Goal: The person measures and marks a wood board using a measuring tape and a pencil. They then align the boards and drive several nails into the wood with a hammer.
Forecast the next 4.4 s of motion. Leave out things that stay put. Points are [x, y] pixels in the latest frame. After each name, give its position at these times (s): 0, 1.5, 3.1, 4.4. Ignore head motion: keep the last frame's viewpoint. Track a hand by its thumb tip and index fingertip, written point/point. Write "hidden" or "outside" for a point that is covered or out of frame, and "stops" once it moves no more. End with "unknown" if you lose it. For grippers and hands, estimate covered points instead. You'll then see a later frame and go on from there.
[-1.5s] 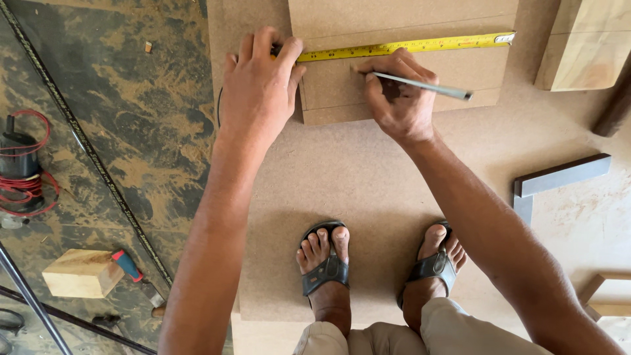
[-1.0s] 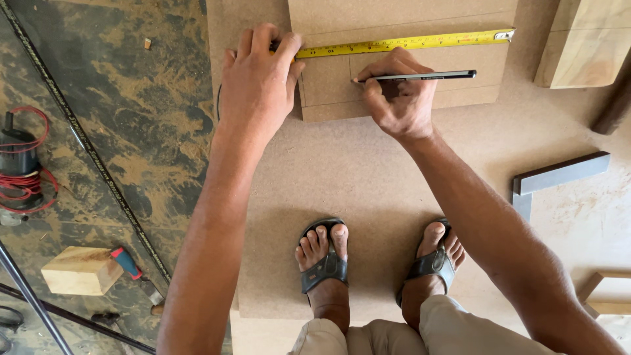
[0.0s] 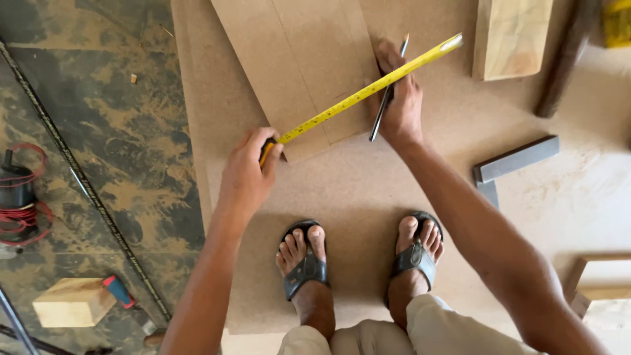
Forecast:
pencil-marked MDF board: [301, 54] [319, 58] [300, 68] [311, 24]
orange and black tape measure: [266, 152] [220, 133] [324, 194] [354, 177]
black and silver pencil: [388, 91] [405, 78] [327, 11] [407, 157]
left hand: [279, 147]/[274, 136] [235, 130]/[226, 115] [323, 167]/[337, 162] [366, 188]/[365, 164]
right hand: [378, 87]/[390, 53] [370, 81]/[364, 78] outside [411, 167]/[425, 122]

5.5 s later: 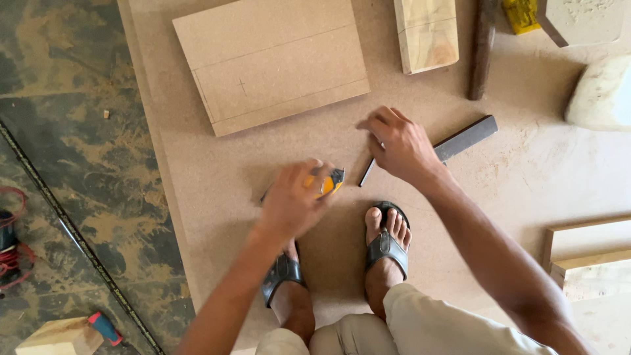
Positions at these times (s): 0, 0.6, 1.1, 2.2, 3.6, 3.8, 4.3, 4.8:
pencil-marked MDF board: [272, 59] [272, 59] [272, 52] [256, 45] [256, 45] [256, 45] [265, 63] [225, 108]
black and silver pencil: [371, 166] [392, 157] stops
long pale wood block: [426, 25] [426, 25] [426, 25] [302, 67] [318, 52] [348, 42] [356, 45] [341, 59]
left hand: [324, 188]/[324, 167] [284, 154]/[256, 117] [256, 123]/[239, 91] [204, 116]/[171, 92] [234, 124]/[199, 95] [235, 122]/[194, 94] [218, 106]/[180, 95] [162, 143]/[172, 134]
right hand: [371, 135]/[360, 127] [404, 125]/[411, 109] [468, 26]/outside [393, 101]/[377, 20] [337, 96]/[335, 14] [364, 85]/[370, 2] [350, 117]/[370, 86] [388, 95]/[413, 14]

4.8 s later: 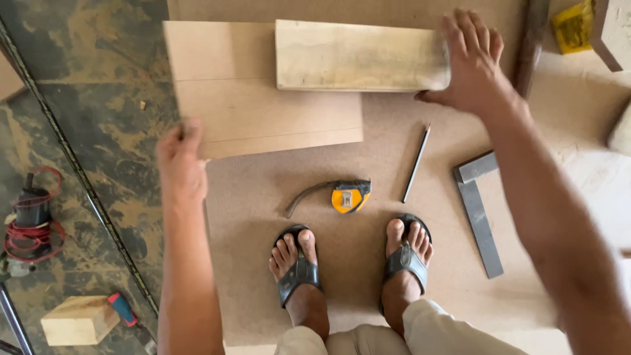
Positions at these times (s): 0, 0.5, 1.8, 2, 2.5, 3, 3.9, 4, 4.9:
pencil-marked MDF board: [264, 87] [155, 103] [360, 31] [369, 30] [371, 27] [368, 28] [356, 33] [355, 31] [342, 6]
long pale wood block: [373, 57] [330, 65] [418, 62] [418, 62] [418, 62] [418, 62] [418, 62] [418, 62] [437, 33]
left hand: [195, 125]/[204, 118] [73, 206]/[67, 205] [240, 98]/[236, 93] [240, 99]/[235, 94] [239, 99]/[234, 95] [237, 100]/[233, 95] [241, 96]/[239, 93] [244, 96]/[239, 92] [259, 74]/[260, 74]
right hand: [417, 97]/[450, 16] [386, 101]/[400, 25] [391, 108]/[386, 96] [393, 107]/[390, 94] [393, 106]/[389, 94] [391, 107]/[387, 96] [392, 104]/[389, 93] [393, 103]/[390, 92] [409, 70]/[406, 61]

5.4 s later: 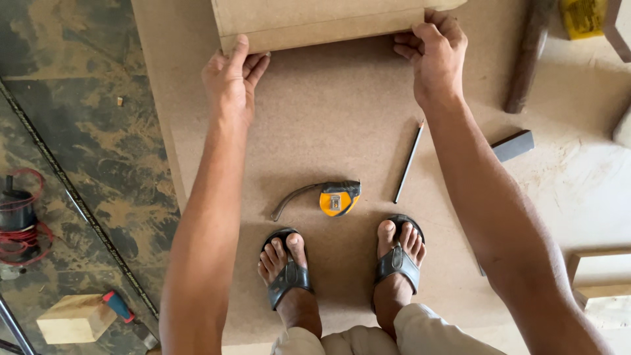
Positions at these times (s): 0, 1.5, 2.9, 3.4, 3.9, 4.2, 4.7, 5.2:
pencil-marked MDF board: [317, 5] outside [377, 61] stops
black and silver pencil: [409, 162] [409, 162] [409, 162] [409, 162] [409, 162] [409, 162] [436, 192] [436, 235]
long pale wood block: [444, 4] outside outside stops
bunch of nails: hidden hidden hidden outside outside [555, 165] [461, 151] [448, 155]
ball-peen hammer: [532, 44] [532, 44] [532, 44] [532, 44] [532, 44] [532, 44] [532, 44] [553, 77]
left hand: [242, 38]/[246, 39] [232, 17]/[238, 17] [353, 165]/[350, 158] [330, 123]/[336, 100] [314, 112]/[317, 89] [322, 111]/[321, 84] [427, 231]/[437, 199] [410, 177]/[416, 169]
right hand: [420, 25]/[416, 12] outside outside outside outside [536, 163]/[539, 148] [458, 146]/[459, 130] [534, 93]/[581, 68]

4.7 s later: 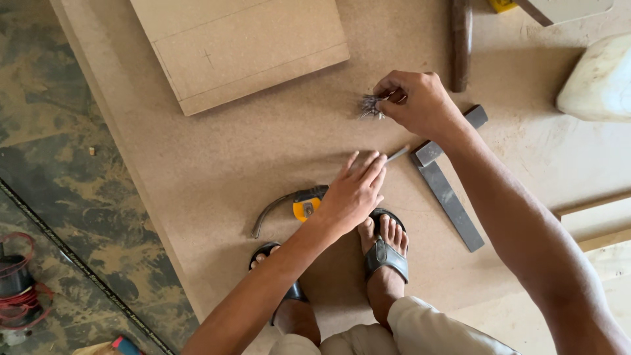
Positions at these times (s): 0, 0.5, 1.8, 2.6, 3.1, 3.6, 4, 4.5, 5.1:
black and silver pencil: [386, 161] [380, 196] stops
ball-peen hammer: [461, 30] [455, 30] [429, 119] [406, 104] [387, 90] [383, 96] [390, 90] [383, 97] [406, 77]
left hand: [382, 198]/[383, 164] [334, 140]/[339, 132] [327, 39]/[323, 37] [327, 39]/[322, 36] [329, 44]/[323, 42] [328, 46]/[322, 41] [328, 45]/[323, 42] [327, 44]/[324, 42] [320, 75]/[305, 41]
right hand: [381, 106]/[379, 91] [446, 46]/[475, 12] [431, 143]/[441, 118] [416, 130]/[428, 105] [402, 113]/[412, 99] [401, 114]/[413, 99] [400, 111]/[414, 100] [401, 108]/[412, 96] [420, 111]/[433, 97]

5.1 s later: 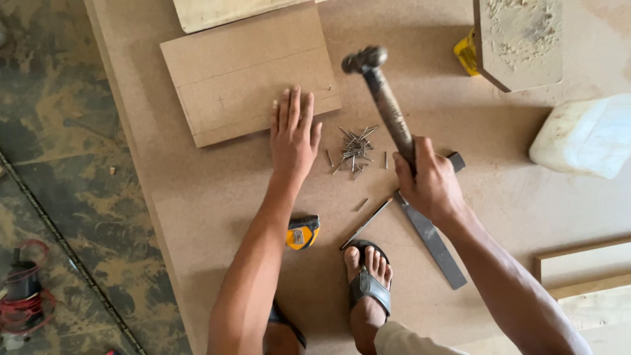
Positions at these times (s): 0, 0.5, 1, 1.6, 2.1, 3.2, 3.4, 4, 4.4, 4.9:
ball-peen hammer: [396, 126] [383, 129] [392, 122] [422, 126] [403, 135] [333, 156] [328, 158] [311, 156] [257, 142] [261, 138]
left hand: [319, 121]/[308, 93] [322, 145]/[317, 116] [321, 144]/[318, 116] [322, 109]/[323, 89] [343, 144]/[342, 139] [214, 130]/[215, 127] [214, 129]/[214, 126] [217, 128]/[216, 127] [213, 129]/[210, 127] [214, 131]/[210, 130]
right hand: [400, 158]/[411, 147] [390, 164]/[405, 154] [393, 148]/[408, 139] [414, 159]/[427, 154] [397, 164]/[407, 159] [332, 182]/[343, 180] [328, 185]/[340, 181] [315, 182]/[322, 172] [275, 168]/[280, 148] [270, 166]/[279, 151]

